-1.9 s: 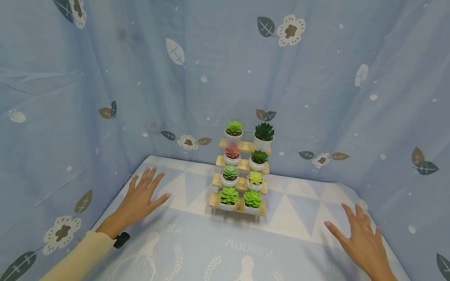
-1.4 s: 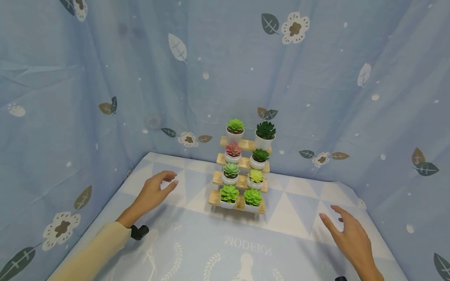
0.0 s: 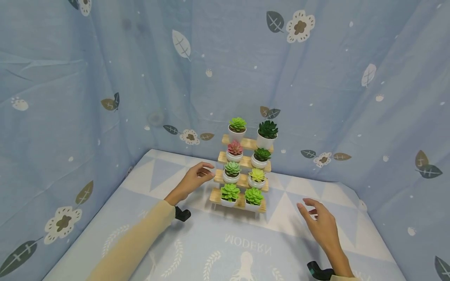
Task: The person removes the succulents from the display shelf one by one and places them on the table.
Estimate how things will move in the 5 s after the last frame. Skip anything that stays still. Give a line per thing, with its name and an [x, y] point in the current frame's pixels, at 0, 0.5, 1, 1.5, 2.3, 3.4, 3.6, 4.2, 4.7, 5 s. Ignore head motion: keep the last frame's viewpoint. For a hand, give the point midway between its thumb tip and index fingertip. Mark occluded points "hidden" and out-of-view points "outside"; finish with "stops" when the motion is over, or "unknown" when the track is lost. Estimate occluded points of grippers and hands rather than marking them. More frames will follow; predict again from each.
green succulent in square white pot: [254, 199] [254, 199] [254, 199] [254, 199] [254, 199] [254, 199] [254, 199] [254, 199] [259, 200] [265, 200]
right hand: [300, 202] [295, 200] [288, 199] [278, 198] [260, 199] [254, 199] [254, 198] [254, 200] [258, 200] [264, 200]

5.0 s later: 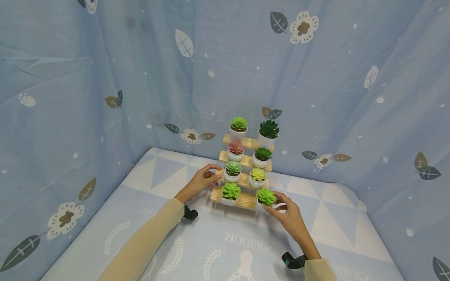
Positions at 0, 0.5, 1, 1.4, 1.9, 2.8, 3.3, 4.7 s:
green succulent in square white pot: [266, 200] [280, 198] [292, 197] [296, 197] [299, 195] [295, 191] stops
right hand: [265, 200] [280, 198] [293, 196] [297, 196] [300, 194] [297, 190] [297, 189] [295, 184]

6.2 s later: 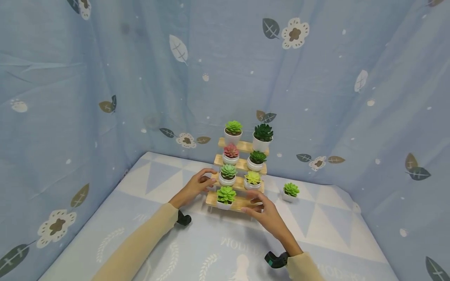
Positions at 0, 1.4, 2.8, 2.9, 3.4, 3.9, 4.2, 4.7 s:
green succulent in square white pot: [226, 197] [226, 197] [233, 200] [235, 200] [245, 201] [261, 203] [271, 204] [289, 203]
right hand: [242, 201] [227, 197] [234, 200] [236, 200] [247, 201] [262, 204] [272, 204] [291, 203]

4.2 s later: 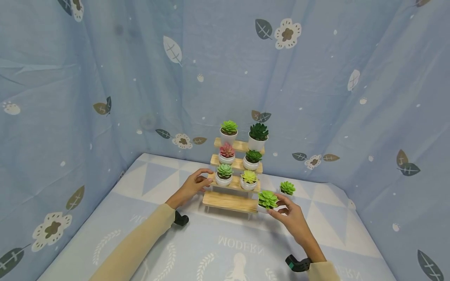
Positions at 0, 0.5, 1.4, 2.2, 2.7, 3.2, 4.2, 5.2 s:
green succulent in square white pot: [267, 202] [284, 201] [306, 199] [308, 196] stops
right hand: [268, 202] [287, 202] [309, 200] [311, 197] [311, 196] [313, 196] [318, 184] [280, 182]

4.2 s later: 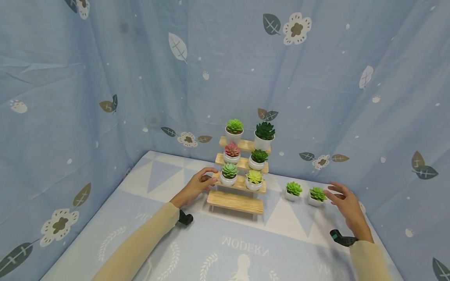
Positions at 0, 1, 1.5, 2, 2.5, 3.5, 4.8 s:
right hand: [326, 185] [286, 183] [269, 185] [260, 185] [257, 183] [253, 179] [257, 183]

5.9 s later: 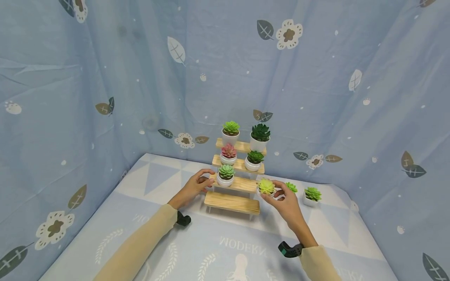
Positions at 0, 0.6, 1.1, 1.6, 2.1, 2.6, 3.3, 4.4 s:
yellow-green succulent in round white pot: [266, 189] [274, 194] [283, 198] [287, 204] [289, 207] stops
right hand: [264, 188] [273, 192] [281, 196] [287, 201] [288, 204] [289, 206] [289, 208] [288, 194]

